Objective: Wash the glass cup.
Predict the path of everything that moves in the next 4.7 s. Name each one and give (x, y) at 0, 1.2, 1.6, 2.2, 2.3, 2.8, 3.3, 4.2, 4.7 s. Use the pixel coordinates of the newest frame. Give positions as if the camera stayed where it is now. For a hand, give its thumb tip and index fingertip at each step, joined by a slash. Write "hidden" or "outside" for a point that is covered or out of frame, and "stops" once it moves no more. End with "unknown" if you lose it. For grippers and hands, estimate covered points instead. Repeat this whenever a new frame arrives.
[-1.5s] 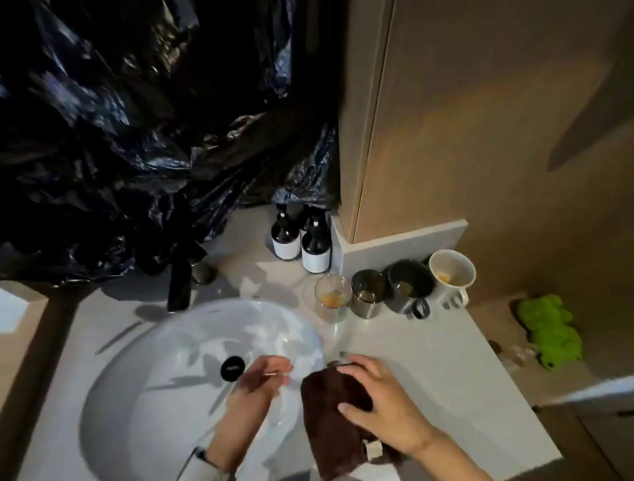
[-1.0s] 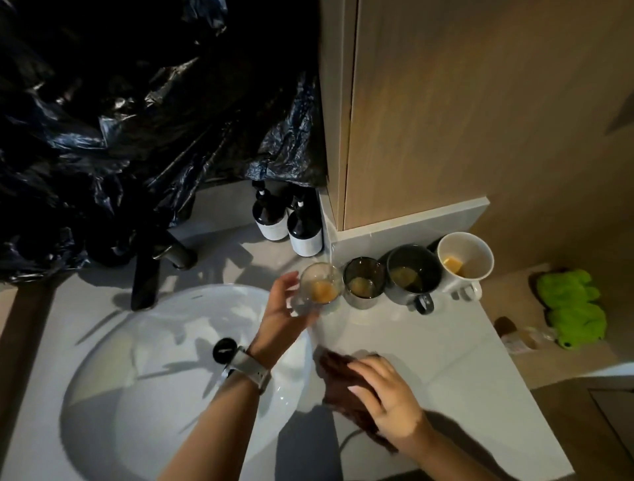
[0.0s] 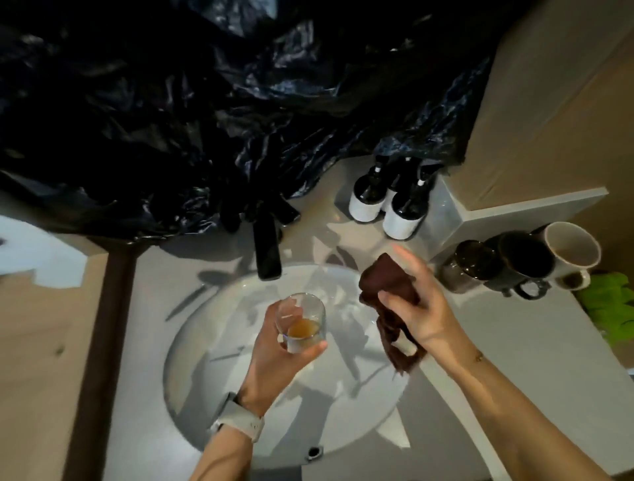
clear glass cup: (301, 322) (260, 293) (263, 293) (267, 325) (266, 322) (287, 312) (278, 301) hidden hidden
brown cloth: (390, 307) (305, 253) (361, 309) (369, 325) (371, 329) (357, 331) (342, 322) (270, 310) (286, 308)
left hand: (327, 347)/(301, 306) (285, 312)/(261, 277) (287, 312)/(265, 275) (283, 336)/(264, 316) (285, 329)/(263, 309) (289, 297)/(290, 304) (278, 286)/(287, 293) (262, 277)/(268, 295) (264, 288)/(268, 297)
right hand: (381, 299)/(381, 257) (278, 208)/(290, 234) (350, 268)/(344, 290) (360, 316)/(372, 292) (360, 318)/(374, 300) (357, 306)/(352, 319) (343, 301)/(340, 309) (273, 306)/(263, 299) (273, 307)/(284, 294)

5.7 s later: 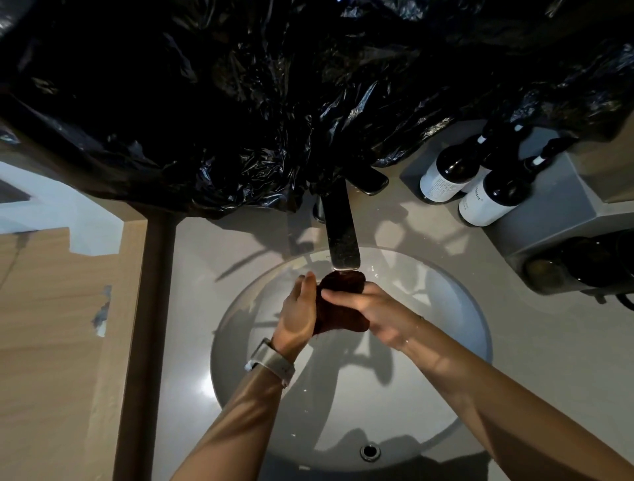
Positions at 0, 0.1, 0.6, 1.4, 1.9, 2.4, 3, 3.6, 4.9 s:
brown cloth: (341, 303) (339, 304) (339, 292) (346, 296) (335, 297) (339, 300) (333, 292) (375, 297) (342, 295)
left hand: (311, 266)/(325, 284) (309, 272)/(327, 288) (305, 261)/(333, 303) (314, 268)/(324, 279) (299, 270)/(317, 283) (308, 267)/(325, 286) (302, 262)/(330, 282) (319, 245)/(320, 234) (312, 265)/(340, 289)
right hand: (324, 295)/(318, 293) (324, 304)/(319, 296) (319, 302)/(319, 288) (330, 280)/(325, 283) (319, 284)/(315, 285) (326, 285)/(324, 288) (315, 292)/(315, 282) (355, 282)/(359, 290) (324, 300)/(325, 286)

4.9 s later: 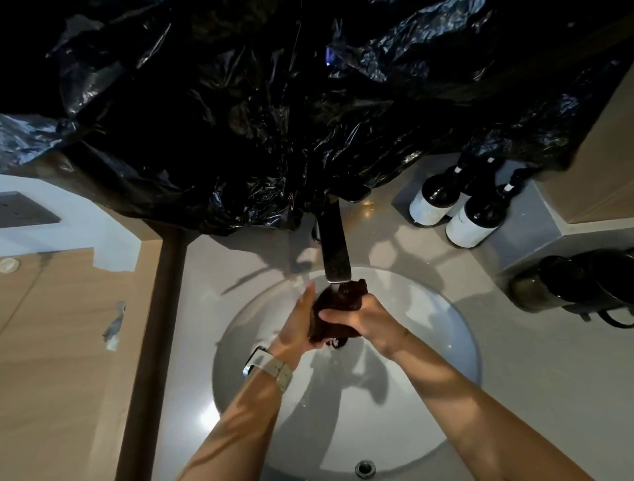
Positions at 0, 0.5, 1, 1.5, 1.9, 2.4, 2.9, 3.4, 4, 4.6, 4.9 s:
brown cloth: (337, 309) (330, 309) (329, 313) (376, 300) (355, 307) (346, 321) (343, 334) (344, 328) (350, 331) (386, 316) (375, 317)
left hand: (310, 282)/(336, 305) (307, 282)/(329, 305) (305, 294)/(321, 307) (307, 301)/(325, 313) (308, 301)/(331, 318) (312, 299)/(326, 312) (300, 299)/(325, 311) (300, 299)/(323, 305) (319, 294)/(324, 291) (346, 323)/(331, 296) (324, 284)/(350, 299)
right hand: (320, 314)/(322, 301) (316, 311)/(314, 304) (316, 296)/(319, 304) (368, 288)/(360, 290) (349, 304)/(350, 298) (327, 306)/(327, 294) (323, 319)/(322, 311) (333, 314)/(336, 315) (332, 312)/(333, 316) (384, 301)/(374, 292) (380, 294)/(367, 298)

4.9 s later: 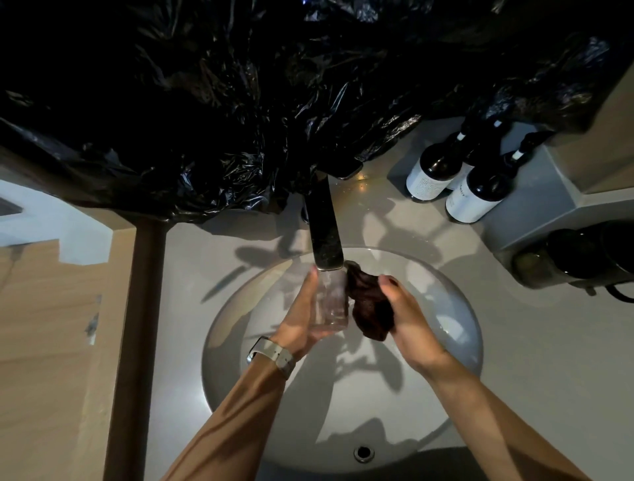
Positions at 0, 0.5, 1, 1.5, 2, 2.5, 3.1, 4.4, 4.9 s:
clear glass cup: (329, 299) (321, 302) (327, 309) (328, 301) (323, 310) (312, 302) (313, 304) (333, 302) (320, 299)
brown cloth: (371, 301) (349, 303) (336, 303) (362, 298) (343, 300) (337, 299) (345, 303) (365, 287) (350, 292)
left hand: (315, 268)/(344, 282) (308, 262)/(339, 283) (312, 274)/(345, 286) (305, 268)/(335, 282) (316, 276)/(342, 282) (297, 273)/(329, 281) (309, 274)/(330, 279) (323, 283)/(340, 297) (307, 279)/(318, 290)
right hand: (376, 278)/(362, 280) (333, 294)/(335, 292) (318, 306)/(323, 299) (351, 275)/(349, 274) (324, 298)/(330, 290) (323, 289)/(328, 278) (344, 273)/(333, 273) (348, 280)/(353, 267) (333, 286)/(342, 282)

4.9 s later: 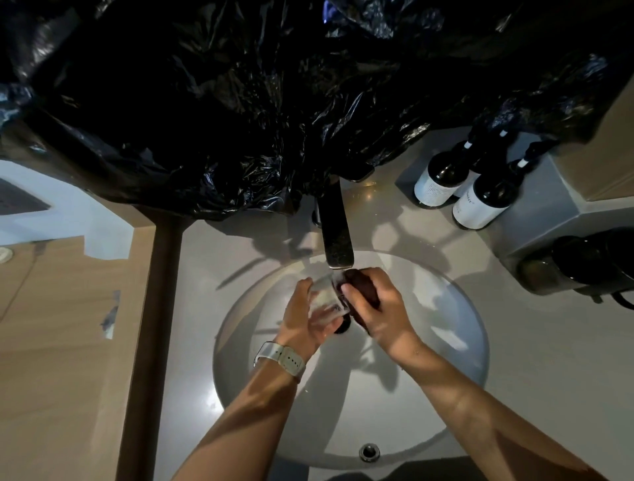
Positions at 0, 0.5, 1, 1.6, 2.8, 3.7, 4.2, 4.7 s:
clear glass cup: (328, 300) (336, 303) (338, 297) (337, 302) (333, 292) (340, 285) (351, 338) (397, 256)
brown cloth: (359, 292) (361, 291) (371, 300) (358, 292) (355, 296) (397, 329) (432, 329) (500, 318)
left hand: (316, 280)/(326, 291) (325, 280)/(334, 297) (323, 281)/(331, 292) (339, 281)/(328, 279) (331, 268)/(323, 271) (358, 302)/(331, 258) (380, 323)/(360, 338) (424, 268)/(390, 250)
right hand: (342, 286)/(351, 282) (347, 273)/(354, 275) (361, 274)/(364, 280) (348, 267)/(346, 270) (347, 268)/(349, 270) (398, 298)/(383, 308) (430, 297)/(423, 308) (493, 290)/(487, 286)

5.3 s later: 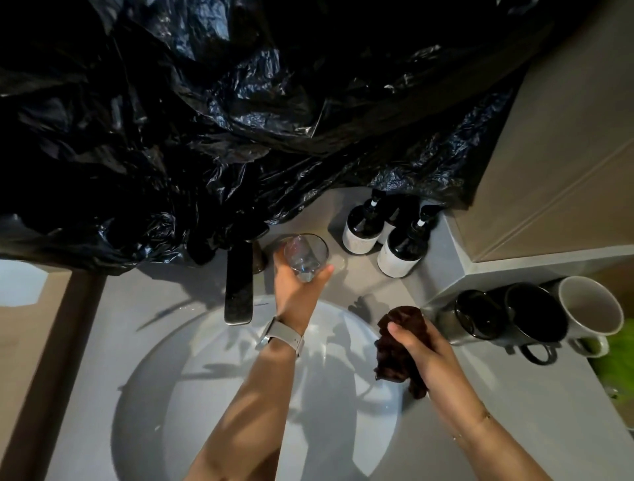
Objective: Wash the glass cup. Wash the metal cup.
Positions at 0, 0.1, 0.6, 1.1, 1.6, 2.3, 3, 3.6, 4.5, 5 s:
dark metal cup: (469, 317) (469, 317) (469, 317) (462, 315) (357, 362) (254, 344) (250, 358) (258, 350) hidden hidden
brown cloth: (401, 348) (408, 351) (545, 416) (583, 411) (469, 413) (305, 380) (323, 378) (309, 359) (263, 355) (257, 344)
left hand: (336, 268)/(305, 255) (332, 276)/(292, 254) (423, 363)/(409, 330) (506, 339)/(457, 298) (391, 392)/(348, 345) (270, 364)/(243, 330) (259, 348)/(262, 350) (256, 340)/(249, 341) (246, 320)/(266, 334) (219, 317)/(247, 330)
right hand: (390, 328)/(391, 323) (394, 330)/(393, 323) (516, 389)/(515, 380) (554, 385)/(551, 372) (446, 383)/(442, 376) (290, 356)/(296, 359) (327, 343)/(311, 355) (334, 330)/(301, 334) (264, 338)/(259, 349) (236, 341)/(240, 337)

